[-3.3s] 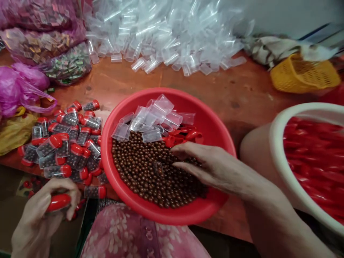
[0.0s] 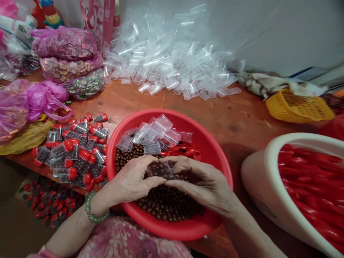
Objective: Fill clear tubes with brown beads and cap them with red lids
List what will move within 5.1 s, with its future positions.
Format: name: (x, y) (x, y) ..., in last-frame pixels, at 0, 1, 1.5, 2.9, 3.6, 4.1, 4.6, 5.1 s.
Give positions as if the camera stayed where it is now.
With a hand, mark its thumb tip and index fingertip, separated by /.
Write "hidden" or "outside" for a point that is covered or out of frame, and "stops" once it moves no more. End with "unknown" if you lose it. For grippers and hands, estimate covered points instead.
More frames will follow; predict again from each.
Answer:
clear plastic tube: (161, 171) (147, 163) (150, 166) (156, 175) (148, 174) (147, 175) (59, 223) hidden
red lid: hidden hidden (170, 157) (161, 166) (150, 165) (148, 168) (68, 223) hidden
clear plastic tube: (152, 148) (152, 148) (152, 148) (152, 148) (152, 148) (152, 148) (147, 150) (140, 168)
left hand: (163, 179)/(164, 169) (154, 167)/(155, 165) (164, 167)/(161, 166) (166, 182)/(172, 178) (172, 179)/(168, 177) (172, 177)/(173, 176) (61, 226)/(68, 218) (119, 195)/(124, 186)
right hand: (167, 181)/(177, 182) (169, 156)/(167, 158) (173, 150)/(168, 146) (160, 167)/(166, 167) (144, 183)/(146, 157) (145, 186)/(143, 159) (155, 154)/(152, 150) (151, 165)/(146, 168)

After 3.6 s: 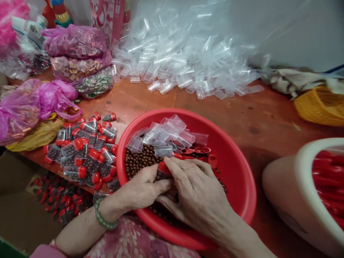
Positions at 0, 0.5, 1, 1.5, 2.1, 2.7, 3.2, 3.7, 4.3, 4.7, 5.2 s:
clear plastic tube: (163, 178) (162, 179) (69, 220) hidden hidden hidden hidden hidden hidden hidden hidden
red lid: (164, 168) (162, 172) (76, 221) hidden hidden hidden hidden hidden hidden hidden hidden
clear plastic tube: (164, 151) (164, 151) (158, 151) (151, 170) (152, 159) hidden hidden (162, 180) (170, 181) (161, 176) (166, 175)
left hand: (192, 186)/(185, 182) (191, 184)/(190, 181) (70, 223)/(76, 216) (130, 198)/(136, 189) (141, 175)/(149, 177) (143, 178)/(153, 177) (146, 189)/(153, 174) (173, 187)/(181, 166) (172, 193)/(182, 183) (167, 186)/(177, 182) (172, 184)/(173, 181)
right hand: (158, 187)/(160, 160) (158, 190)/(158, 162) (167, 156)/(163, 152) (162, 167)/(157, 170) (161, 168)/(147, 162) unknown

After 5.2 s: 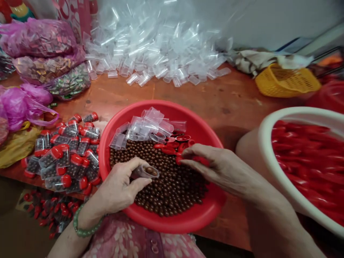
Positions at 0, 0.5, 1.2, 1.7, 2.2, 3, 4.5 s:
clear plastic tube: (146, 172) (144, 170) (135, 169) (131, 161) (136, 163) (142, 169) (137, 167)
red lid: hidden (168, 151) (157, 164) (159, 171) (157, 172) (156, 157) (141, 157)
left hand: (152, 179)/(154, 176) (153, 177)/(156, 174) (148, 172)/(150, 169) (149, 164)/(142, 164) (152, 165)/(146, 166) (160, 172)/(156, 170) (153, 172)/(153, 168)
right hand: (181, 163)/(182, 164) (172, 152)/(170, 153) (161, 168)/(157, 161) (161, 175)/(151, 166) (159, 176)/(154, 166) (161, 160)/(151, 151) (146, 161)/(139, 157)

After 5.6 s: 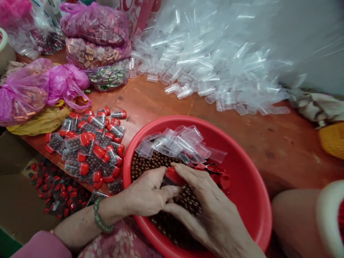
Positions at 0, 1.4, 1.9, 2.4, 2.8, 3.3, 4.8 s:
clear plastic tube: (169, 183) (170, 211) (82, 214) hidden hidden hidden hidden
red lid: (174, 175) (172, 198) (89, 215) hidden hidden hidden hidden
clear plastic tube: (145, 149) (145, 149) (145, 149) (146, 148) (150, 150) (159, 175) (182, 202)
left hand: (186, 190)/(186, 189) (168, 183)/(180, 197) (86, 203)/(93, 209) (65, 211)/(63, 209) (122, 221)/(128, 206) (147, 199)/(152, 206) (172, 201)/(183, 192)
right hand: (166, 198)/(171, 168) (168, 215)/(168, 187) (177, 157)/(175, 147) (145, 154)/(144, 148) (147, 157)/(147, 150) (156, 184)/(151, 180) (196, 186)/(185, 178)

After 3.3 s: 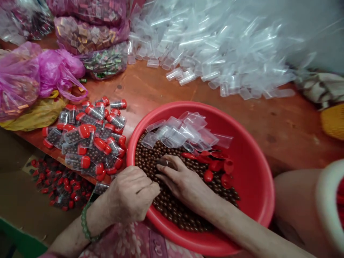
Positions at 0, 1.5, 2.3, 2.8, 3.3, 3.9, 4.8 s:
clear plastic tube: (163, 164) (191, 190) (187, 178) (180, 171) (188, 167) (179, 160) (182, 171)
red lid: hidden hidden hidden (234, 165) (224, 167) (195, 166) (193, 163)
left hand: (153, 189)/(158, 195) (180, 189)/(191, 179) (179, 186)/(193, 180) (179, 178)/(185, 171) (207, 178)/(193, 168) (192, 169)/(186, 162) (191, 177)/(194, 174)
right hand: (159, 173)/(154, 169) (201, 172)/(189, 166) (212, 170)/(199, 169) (248, 164)/(242, 155) (228, 168)/(236, 156) (197, 174)/(194, 165) (197, 171)/(197, 163)

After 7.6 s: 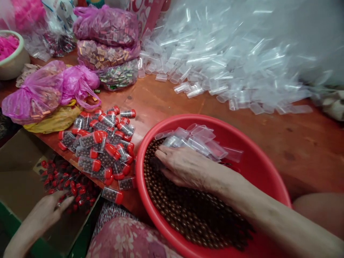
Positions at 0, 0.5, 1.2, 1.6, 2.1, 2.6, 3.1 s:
clear plastic tube: (156, 163) (161, 176) (199, 183) (197, 180) (193, 183) (178, 163) (178, 170)
clear plastic tube: hidden hidden hidden hidden (183, 146) (174, 140) (198, 168)
right hand: (166, 164)/(160, 163) (161, 184)/(157, 178) (206, 196)/(188, 180) (208, 190)/(205, 186) (195, 170)/(194, 172) (181, 153)/(176, 155) (197, 169)/(191, 163)

